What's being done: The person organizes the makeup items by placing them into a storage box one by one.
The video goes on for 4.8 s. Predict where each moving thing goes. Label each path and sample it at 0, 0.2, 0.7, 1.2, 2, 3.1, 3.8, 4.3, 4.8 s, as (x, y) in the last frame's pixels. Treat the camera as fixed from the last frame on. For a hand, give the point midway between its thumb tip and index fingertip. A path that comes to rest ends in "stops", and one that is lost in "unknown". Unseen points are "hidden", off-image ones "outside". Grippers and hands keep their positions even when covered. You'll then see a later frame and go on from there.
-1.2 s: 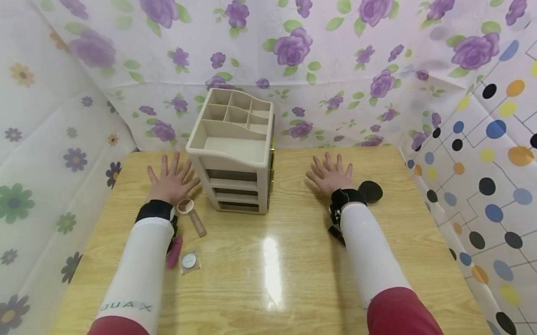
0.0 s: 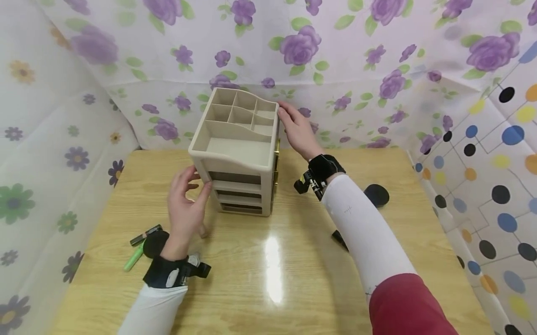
beige makeup storage box: (239, 153) (240, 154) (243, 153) (254, 152) (265, 152) (266, 149) (267, 148) stops
translucent drawer with gold handle: (240, 171) (240, 172) (242, 170) (256, 164) (270, 165) (266, 165) (266, 164) stops
left hand: (203, 174) (204, 176) (207, 183) (221, 169) (233, 151) (222, 122) (225, 122) stops
right hand: (275, 106) (272, 106) (280, 110) (294, 118) (307, 133) (303, 154) (304, 155) (307, 153) (311, 166)

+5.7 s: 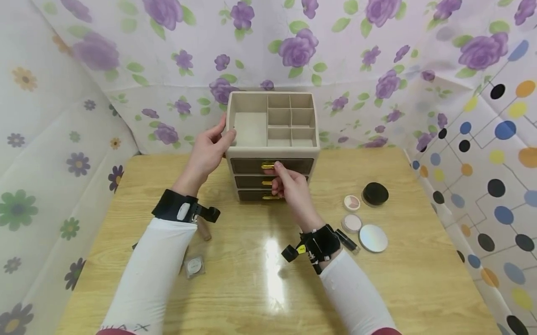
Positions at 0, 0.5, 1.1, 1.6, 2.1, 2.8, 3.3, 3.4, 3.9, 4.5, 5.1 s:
translucent drawer with gold handle: (272, 165) (272, 166) (272, 174) (272, 183) (271, 187) stops
right hand: (268, 168) (268, 170) (269, 187) (272, 207) (272, 213) (268, 216) (271, 218) (270, 217) (275, 220) (313, 158) (309, 138)

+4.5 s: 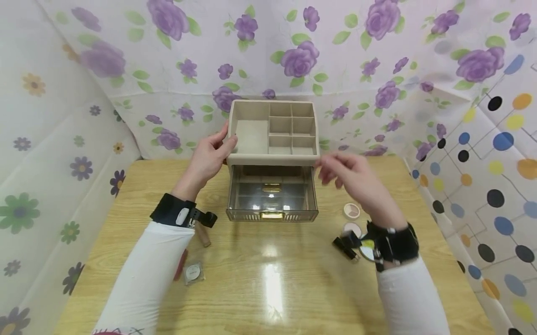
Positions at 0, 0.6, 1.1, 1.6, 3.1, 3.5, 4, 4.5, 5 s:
left hand: (230, 130) (231, 130) (231, 130) (231, 136) (184, 209) (189, 214) stops
right hand: (313, 165) (310, 145) stops

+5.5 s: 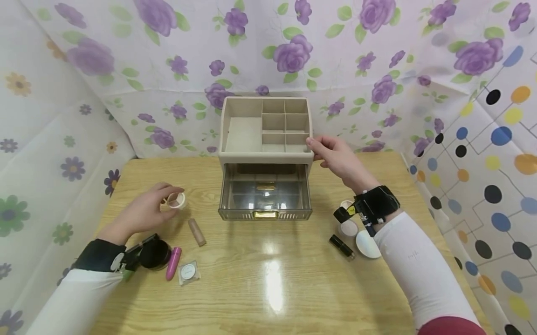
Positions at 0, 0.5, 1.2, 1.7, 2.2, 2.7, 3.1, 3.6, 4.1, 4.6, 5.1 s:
round white compact with pink powder: (175, 199) (179, 187) (197, 172) (223, 172) (235, 174) (240, 173) (258, 181) (282, 193) (290, 199) (293, 200) (294, 201)
left hand: (181, 201) (184, 187) (202, 173) (227, 174) (238, 175) (244, 175) (260, 183) (279, 195) (284, 205) stops

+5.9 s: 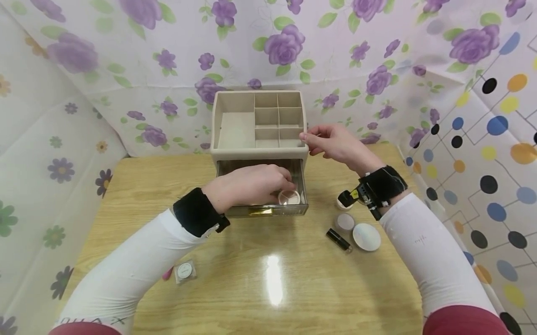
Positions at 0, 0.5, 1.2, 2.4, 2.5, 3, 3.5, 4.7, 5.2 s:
clear square eyeshadow case: (185, 271) (185, 271) (185, 271) (185, 271) (185, 271) (186, 270) (186, 269) (190, 226) (182, 205)
left hand: (280, 200) (279, 197) (265, 190) (192, 254) (193, 258) (193, 270) (192, 269) (195, 225) (185, 209)

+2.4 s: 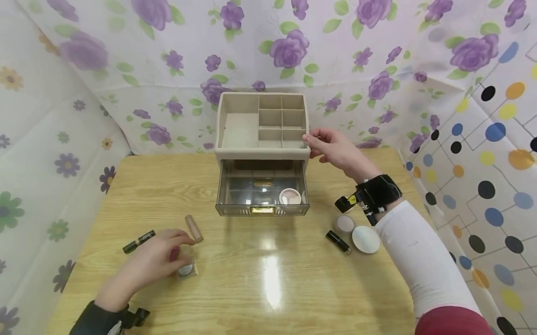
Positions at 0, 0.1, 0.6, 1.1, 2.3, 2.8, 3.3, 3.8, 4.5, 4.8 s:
clear square eyeshadow case: (186, 268) (186, 268) (188, 266) (188, 266) (194, 223) (187, 201) (196, 190) (217, 184) (258, 190) (266, 189)
left hand: (194, 251) (195, 255) (194, 267) (193, 266) (198, 222) (189, 206) (197, 195) (220, 187) (260, 192) (268, 192)

